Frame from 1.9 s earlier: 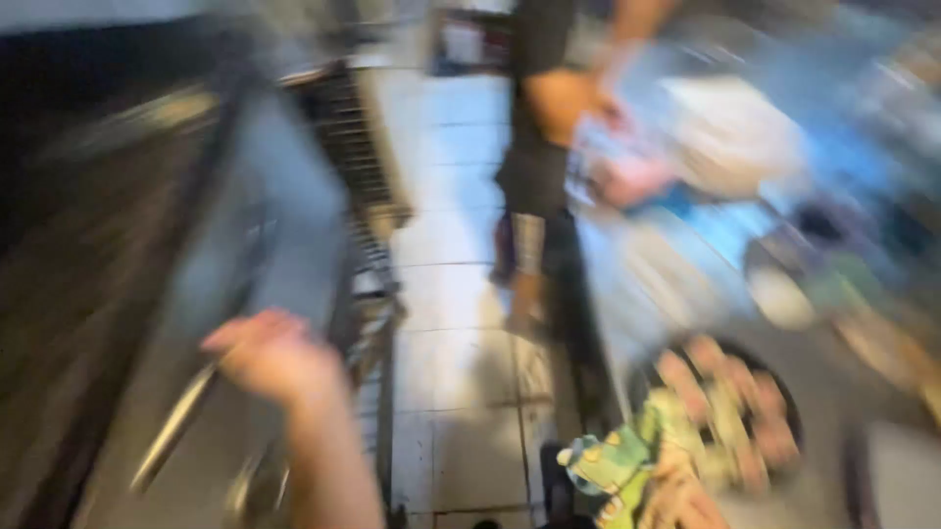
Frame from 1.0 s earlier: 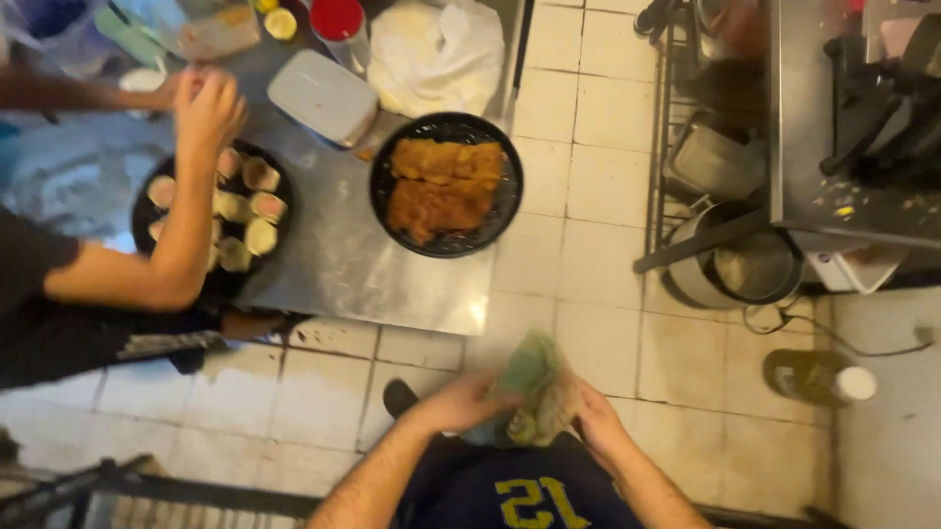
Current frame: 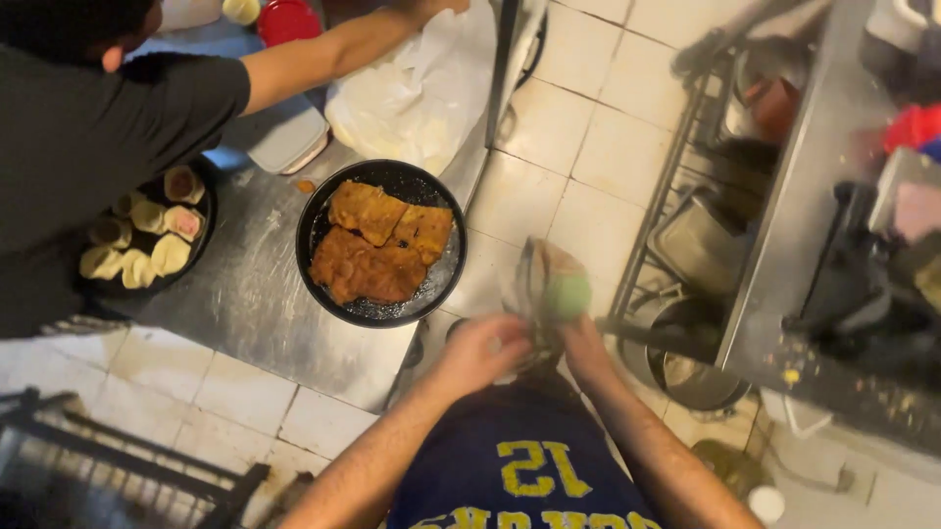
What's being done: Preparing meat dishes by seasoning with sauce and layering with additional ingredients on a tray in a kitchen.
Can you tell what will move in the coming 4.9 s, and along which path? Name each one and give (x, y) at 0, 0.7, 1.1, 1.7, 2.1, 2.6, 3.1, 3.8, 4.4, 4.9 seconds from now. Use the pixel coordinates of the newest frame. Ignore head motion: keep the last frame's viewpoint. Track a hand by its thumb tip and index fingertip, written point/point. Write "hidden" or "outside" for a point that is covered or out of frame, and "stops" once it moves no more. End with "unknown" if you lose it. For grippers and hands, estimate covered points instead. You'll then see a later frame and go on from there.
green and yellow kitchen cloth: (547, 294) (495, 293) (439, 288) (602, 291) (688, 188) (755, 4) outside outside outside outside
round black tray of cutlets: (381, 242) (381, 242) (378, 244) (557, 237) (643, 141) outside outside outside stops
golden breaded cutlet: (366, 210) (366, 210) (360, 212) (556, 195) (667, 90) outside outside outside stops
golden breaded cutlet: (422, 231) (422, 231) (420, 235) (598, 248) (679, 166) (747, 20) outside outside stops
dark brown breaded cutlet: (341, 263) (341, 263) (337, 266) (509, 234) (598, 126) outside outside outside stops
dark brown breaded cutlet: (391, 275) (391, 275) (384, 278) (543, 269) (625, 168) (701, 12) outside outside stops
left hand: (528, 351)/(526, 322) (497, 270)/(476, 271) (437, 359)/(430, 360) (445, 366)/(435, 371) (536, 244)/(525, 239) (638, 62)/(637, 62) outside outside outside outside
right hand: (556, 323)/(555, 308) (501, 287)/(503, 278) (447, 280)/(454, 278) (605, 305)/(611, 301) (673, 214)/(678, 210) (740, 53)/(738, 43) outside outside outside outside

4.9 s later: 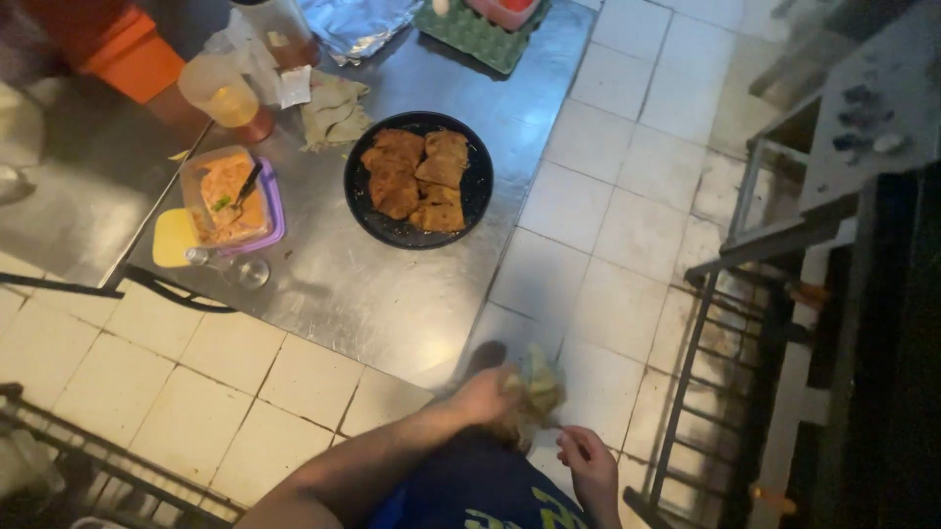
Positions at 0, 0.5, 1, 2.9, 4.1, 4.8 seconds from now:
green and yellow kitchen cloth: (531, 394) (460, 69) (421, 30) stops
round black tray of cutlets: (418, 179) (418, 179) (419, 189) (429, 199) stops
left hand: (528, 391)/(527, 382) (435, 116)/(428, 116) (464, 240)/(448, 249) (555, 279)/(568, 271) outside outside
right hand: (564, 434)/(562, 431) (641, 411)/(638, 400) (660, 292)/(660, 300) unknown

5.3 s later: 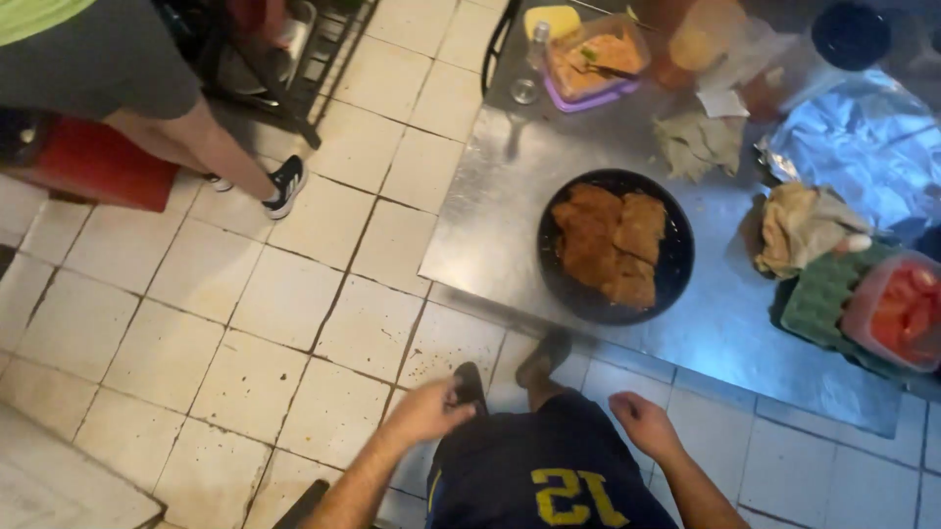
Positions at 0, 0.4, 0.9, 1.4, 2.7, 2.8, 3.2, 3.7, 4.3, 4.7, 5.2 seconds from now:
golden breaded cutlet: (629, 281) (638, 266) (636, 266) (636, 266) (652, 268) (654, 268) (653, 275) (654, 251) stops
dark brown breaded cutlet: (590, 216) (590, 216) (590, 216) (590, 216) (590, 216) (590, 216) (590, 216) (613, 222) (597, 215) stops
left hand: (477, 407)/(466, 381) (589, 304)/(572, 288) (593, 247)/(577, 245) (583, 256)/(569, 245) (639, 267)/(637, 249) (639, 262)/(642, 251) (639, 283)/(639, 265) (606, 210)/(612, 195) (576, 233)/(565, 231) stops
right hand: (613, 404)/(612, 399) (615, 282)/(630, 275) (612, 278)/(616, 274) (628, 286)/(623, 271) (678, 237)/(681, 229) (680, 233)/(684, 226) (671, 260)/(676, 252) (624, 269)/(622, 260) (615, 274)/(620, 257) (608, 256)/(612, 248) (620, 266)/(623, 255)

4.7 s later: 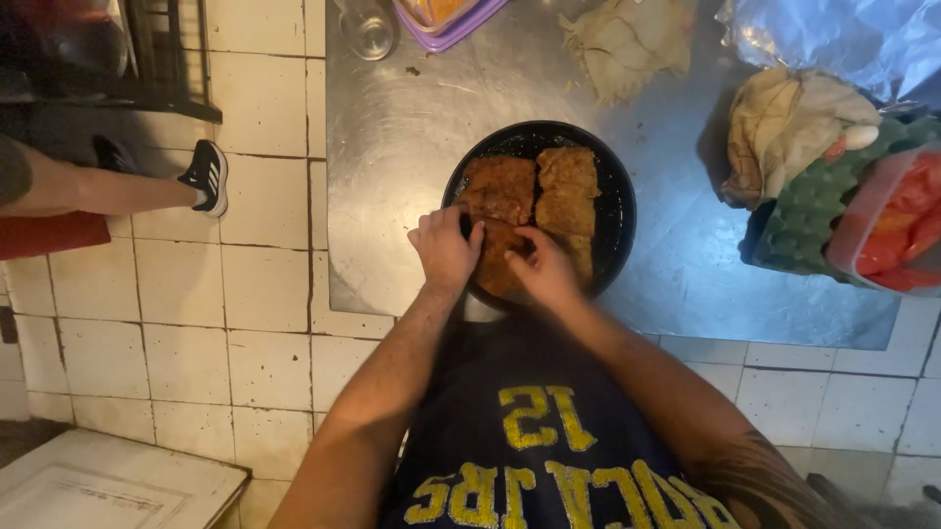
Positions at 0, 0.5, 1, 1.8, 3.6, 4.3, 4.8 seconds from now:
golden breaded cutlet: (568, 229) (568, 229) (564, 248) (565, 252) (573, 243) stops
left hand: (483, 225)/(463, 217) (475, 232)/(466, 226) (545, 270)/(539, 252) (545, 279)/(552, 257) (440, 466)/(430, 485) (217, 434)/(222, 419) unknown
right hand: (507, 258)/(517, 235) (523, 268)/(528, 246) (580, 241)/(582, 223) (579, 241)/(580, 231) (464, 331)/(477, 343) (304, 287)/(314, 287) (235, 225)/(269, 229)

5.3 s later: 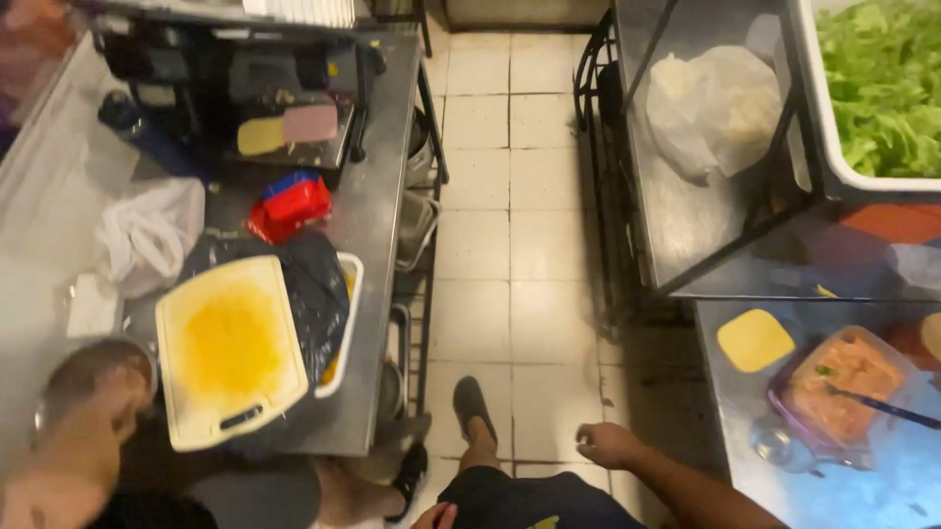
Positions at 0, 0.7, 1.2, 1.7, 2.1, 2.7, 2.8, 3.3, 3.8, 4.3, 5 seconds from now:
gray plastic lid: hidden hidden (787, 45) (787, 45) (793, 45) outside (692, 7) outside outside outside outside
plastic container of red sauce: hidden hidden (776, 59) (776, 59) (783, 57) outside (683, 11) outside outside outside outside
left hand: (455, 500)/(450, 502) (452, 260)/(452, 255) (468, 157)/(459, 171) (504, 16)/(502, 29) outside/(531, 0) outside outside outside outside outside outside
right hand: (577, 448)/(577, 442) (570, 296)/(571, 307) (585, 88)/(583, 98) outside/(675, 5) (761, 22)/(751, 22) outside outside outside outside outside outside

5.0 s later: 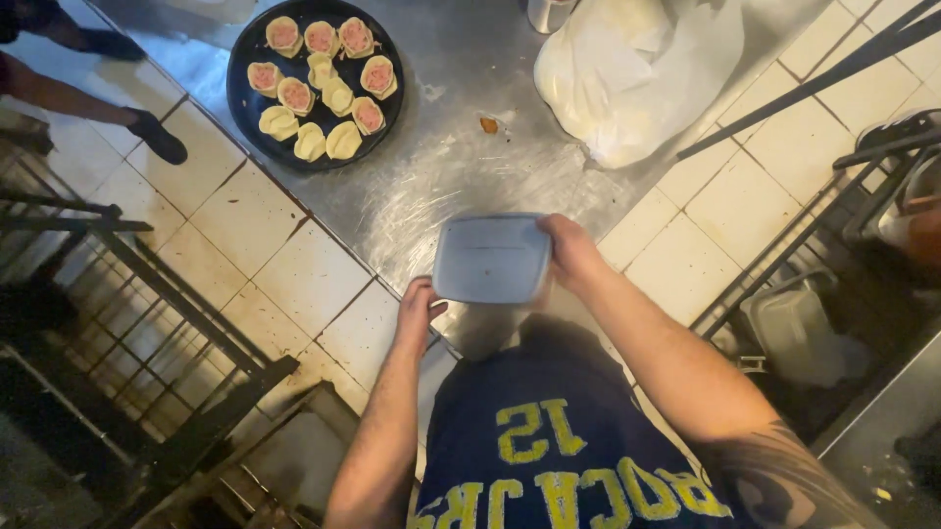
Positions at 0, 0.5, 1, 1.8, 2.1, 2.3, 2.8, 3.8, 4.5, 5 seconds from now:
gray plastic lid: (491, 259) (530, 187) (524, 150) (524, 150) hidden hidden hidden hidden hidden hidden
plastic container of red sauce: (490, 273) (492, 266) (502, 306) (905, 183) outside outside outside outside outside outside
left hand: (433, 288)/(436, 283) (446, 298)/(440, 303) (466, 337)/(470, 335) (840, 188)/(845, 191) outside outside outside outside outside outside
right hand: (538, 220)/(534, 223) (581, 199)/(584, 203) (625, 318)/(623, 305) outside outside outside outside outside outside outside

